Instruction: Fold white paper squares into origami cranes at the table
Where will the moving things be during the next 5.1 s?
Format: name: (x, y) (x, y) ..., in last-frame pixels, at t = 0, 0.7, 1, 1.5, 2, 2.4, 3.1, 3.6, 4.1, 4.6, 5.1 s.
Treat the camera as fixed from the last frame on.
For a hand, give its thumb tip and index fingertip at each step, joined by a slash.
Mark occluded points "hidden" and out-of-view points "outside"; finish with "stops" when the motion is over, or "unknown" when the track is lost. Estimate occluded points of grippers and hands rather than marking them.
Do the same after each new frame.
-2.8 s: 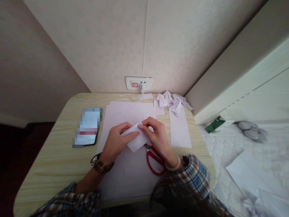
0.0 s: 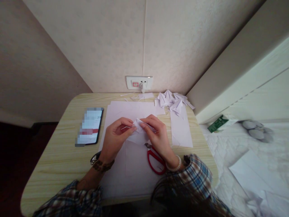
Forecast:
folded white paper: (138, 131) (137, 133) (136, 133) (138, 135) (138, 134) (137, 134) (138, 136) (137, 133) (137, 125) (136, 129) (133, 128)
left hand: (138, 127)/(132, 128) (138, 128)/(130, 125) (138, 129)/(131, 124) (140, 130)/(134, 122) (144, 135)/(138, 126) (145, 137)/(138, 123) (142, 128)/(137, 130) (142, 130)/(135, 132) (136, 125)/(129, 124) (141, 132)/(139, 128) (138, 128)/(138, 128)
right hand: (140, 123)/(135, 125) (139, 124)/(134, 126) (139, 125)/(133, 126) (138, 124)/(138, 129) (139, 124)/(140, 131) (138, 125)/(140, 131) (140, 123)/(142, 131) (140, 122)/(139, 127) (145, 119)/(143, 118) (138, 126)/(140, 128) (137, 127)/(139, 117)

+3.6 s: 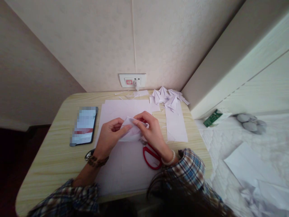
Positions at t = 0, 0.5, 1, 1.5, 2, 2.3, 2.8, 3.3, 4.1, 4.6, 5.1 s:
folded white paper: (131, 130) (130, 123) (129, 126) (127, 126) (123, 122) (124, 123) (127, 123) (128, 123) (129, 124) (129, 125) (130, 126)
left hand: (135, 127)/(129, 129) (130, 123)/(122, 121) (134, 129)/(133, 126) (131, 126)/(132, 125) (124, 120)/(126, 117) (126, 121)/(127, 118) (130, 123)/(130, 124) (132, 124)/(132, 122) (134, 125)/(134, 125) (137, 128)/(134, 126) (133, 127)/(133, 128)
right hand: (133, 120)/(133, 125) (137, 116)/(136, 115) (132, 123)/(133, 125) (131, 124)/(132, 114) (129, 133)/(124, 117) (133, 130)/(127, 121) (133, 122)/(134, 124) (134, 120)/(137, 124) (135, 118)/(139, 122) (137, 117)/(140, 120) (137, 117)/(141, 121)

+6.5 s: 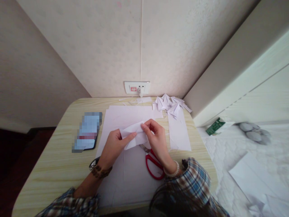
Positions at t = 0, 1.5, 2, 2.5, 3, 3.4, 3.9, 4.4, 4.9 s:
folded white paper: (134, 134) (134, 135) (133, 135) (133, 135) (131, 135) (132, 135) (132, 136) (127, 127) (125, 123)
left hand: (139, 133)/(137, 132) (136, 133)/(134, 123) (138, 134)/(133, 126) (138, 135)/(133, 124) (136, 133)/(131, 124) (137, 132)/(131, 125) (135, 135)/(131, 124) (129, 130)/(118, 112) (127, 125)/(122, 116)
right hand: (142, 124)/(144, 132) (142, 124)/(144, 132) (141, 125)/(142, 133) (141, 126)/(143, 135) (137, 128)/(139, 135) (140, 127)/(142, 136) (139, 126)/(141, 135) (137, 129)/(141, 137) (132, 132)/(132, 141)

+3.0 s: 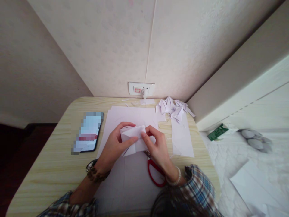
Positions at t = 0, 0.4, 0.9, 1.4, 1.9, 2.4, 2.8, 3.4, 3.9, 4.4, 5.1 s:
folded white paper: (134, 139) (135, 139) (135, 140) (130, 130) (128, 126) (128, 125) (129, 129) (132, 132) stops
left hand: (139, 137)/(134, 127) (140, 136)/(135, 128) (139, 139)/(134, 127) (132, 133)/(121, 113) (131, 129)/(126, 119) (130, 128)/(123, 118) (132, 132)/(123, 119) (134, 132)/(127, 120) (132, 131)/(125, 120) (132, 132)/(123, 119) (134, 131)/(126, 119)
right hand: (141, 132)/(143, 139) (144, 131)/(145, 141) (143, 130)/(145, 139) (140, 133)/(144, 141) (136, 136)/(134, 145) (134, 136)/(132, 147) (142, 131)/(143, 126) (143, 138)/(134, 138) (139, 142)/(130, 140) (139, 136)/(144, 131) (134, 137)/(136, 140)

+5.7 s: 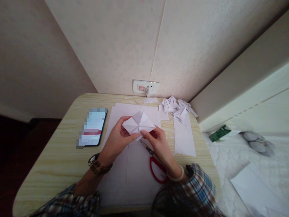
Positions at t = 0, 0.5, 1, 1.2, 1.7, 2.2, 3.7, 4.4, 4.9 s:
folded white paper: (139, 125) (142, 124) (146, 125) (148, 126) (149, 125) (153, 112) (142, 91) (143, 96) (139, 95)
left hand: (142, 132)/(133, 119) (144, 135)/(136, 121) (145, 135)/(140, 136) (146, 135)/(138, 138) (140, 129)/(137, 128) (144, 114)/(142, 113) (143, 90)/(142, 91) (145, 94)/(142, 96) (142, 93)/(138, 96)
right hand: (141, 131)/(140, 132) (143, 130)/(142, 125) (145, 128)/(146, 127) (147, 127)/(148, 128) (147, 127)/(146, 125) (152, 113)/(153, 114) (145, 89)/(146, 92) (144, 95)/(142, 97) (142, 97)/(140, 97)

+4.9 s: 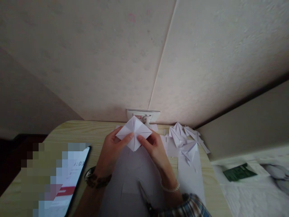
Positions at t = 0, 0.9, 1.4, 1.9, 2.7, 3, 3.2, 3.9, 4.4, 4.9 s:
folded white paper: (134, 133) (132, 127) (134, 129) (135, 133) (137, 142) (136, 143) (135, 143) (134, 147) stops
left hand: (138, 133)/(134, 131) (136, 133)/(133, 128) (139, 135)/(135, 129) (139, 135)/(136, 131) (144, 138)/(139, 138) (144, 139)/(138, 141) (142, 137)/(137, 139) (141, 135)/(137, 137) (140, 134)/(135, 137) (135, 133)/(130, 136)
right hand: (137, 136)/(135, 135) (134, 139)/(136, 143) (136, 137)/(135, 141) (140, 135)/(140, 137) (140, 135)/(142, 139) (143, 133)/(143, 138) (142, 133)/(142, 139) (138, 135)/(139, 141) (135, 137)/(136, 144) (136, 136)/(138, 145)

